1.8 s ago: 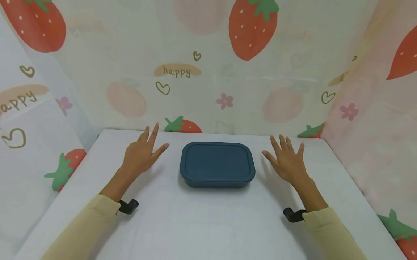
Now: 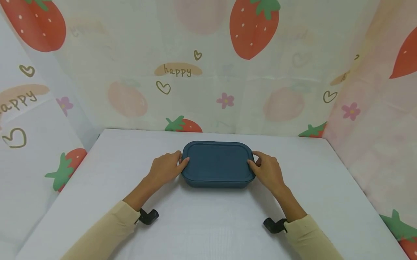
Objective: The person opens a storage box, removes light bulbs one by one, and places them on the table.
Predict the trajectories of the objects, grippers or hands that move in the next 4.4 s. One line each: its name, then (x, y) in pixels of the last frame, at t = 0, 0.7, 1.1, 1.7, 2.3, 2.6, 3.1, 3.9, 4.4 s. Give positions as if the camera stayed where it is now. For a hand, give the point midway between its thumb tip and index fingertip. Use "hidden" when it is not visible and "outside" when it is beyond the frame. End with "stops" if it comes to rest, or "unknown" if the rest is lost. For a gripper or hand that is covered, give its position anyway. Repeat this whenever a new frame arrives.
dark blue box lid: (218, 162) (218, 161) (217, 158) (212, 156) (212, 163) (212, 170) (212, 181) (215, 200) (215, 208)
left hand: (183, 161) (182, 159) (180, 155) (175, 153) (173, 161) (173, 167) (172, 177) (172, 195) (171, 203)
right hand: (245, 156) (245, 154) (244, 152) (241, 150) (242, 157) (244, 163) (244, 173) (246, 188) (246, 197)

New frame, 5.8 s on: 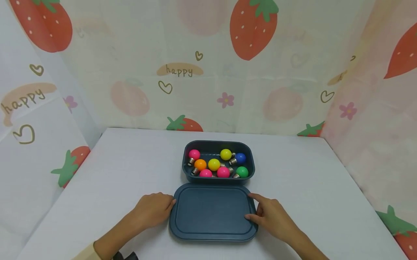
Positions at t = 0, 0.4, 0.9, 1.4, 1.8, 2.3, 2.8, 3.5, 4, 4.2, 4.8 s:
left hand: (172, 202) (172, 202) (173, 203) (174, 179) (179, 160) (185, 152) (188, 150) stops
right hand: (242, 201) (240, 204) (239, 206) (240, 196) (242, 183) (238, 168) (233, 155) (230, 156) (231, 157) stops

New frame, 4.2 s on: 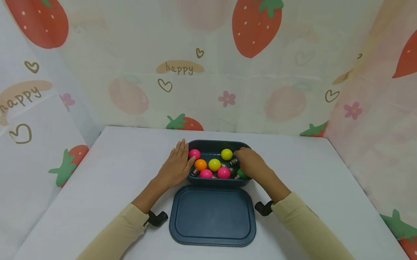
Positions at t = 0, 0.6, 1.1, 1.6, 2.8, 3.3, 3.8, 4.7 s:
blue light bulb: (236, 160) (236, 162) (237, 159) (240, 157) (260, 147) (264, 148) (266, 152) (266, 155)
right hand: (234, 158) (232, 160) (231, 158) (233, 155) (253, 145) (257, 145) (259, 150) (260, 153)

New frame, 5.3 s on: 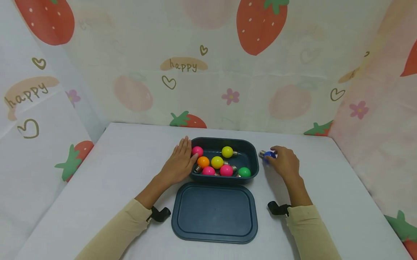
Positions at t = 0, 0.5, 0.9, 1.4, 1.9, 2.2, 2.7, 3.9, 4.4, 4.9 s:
pink light bulb: (227, 170) (227, 170) (227, 170) (227, 170) (227, 170) (227, 170) (226, 170) (228, 161) (235, 156) (245, 150)
right hand: (263, 151) (261, 147) (256, 143) (242, 149) (229, 158) (226, 162) (221, 168) (223, 159) (230, 152) (240, 146)

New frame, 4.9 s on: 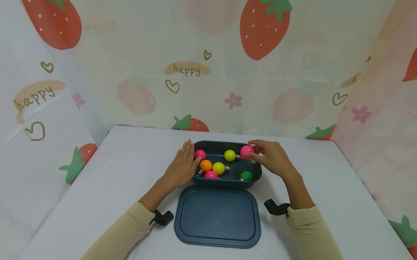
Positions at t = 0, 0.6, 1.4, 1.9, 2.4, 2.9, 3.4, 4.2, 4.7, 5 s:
pink light bulb: (248, 153) (262, 148) (277, 149) (285, 152) (289, 156) (290, 160) stops
right hand: (243, 149) (256, 144) (270, 144) (278, 146) (283, 150) (283, 154) (283, 154) (287, 146) (269, 137) (254, 140)

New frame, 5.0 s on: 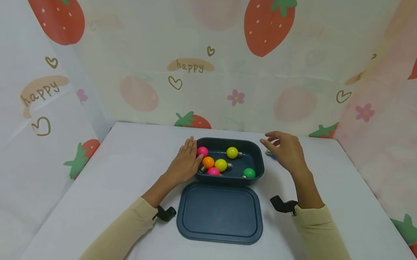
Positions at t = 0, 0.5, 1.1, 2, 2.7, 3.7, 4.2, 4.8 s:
yellow light bulb: (222, 165) (222, 165) (222, 165) (221, 164) (226, 159) (244, 158) (256, 160) (271, 158)
right hand: (257, 137) (232, 148) (218, 159) (215, 162) (220, 158) (238, 156) (249, 159) (263, 156)

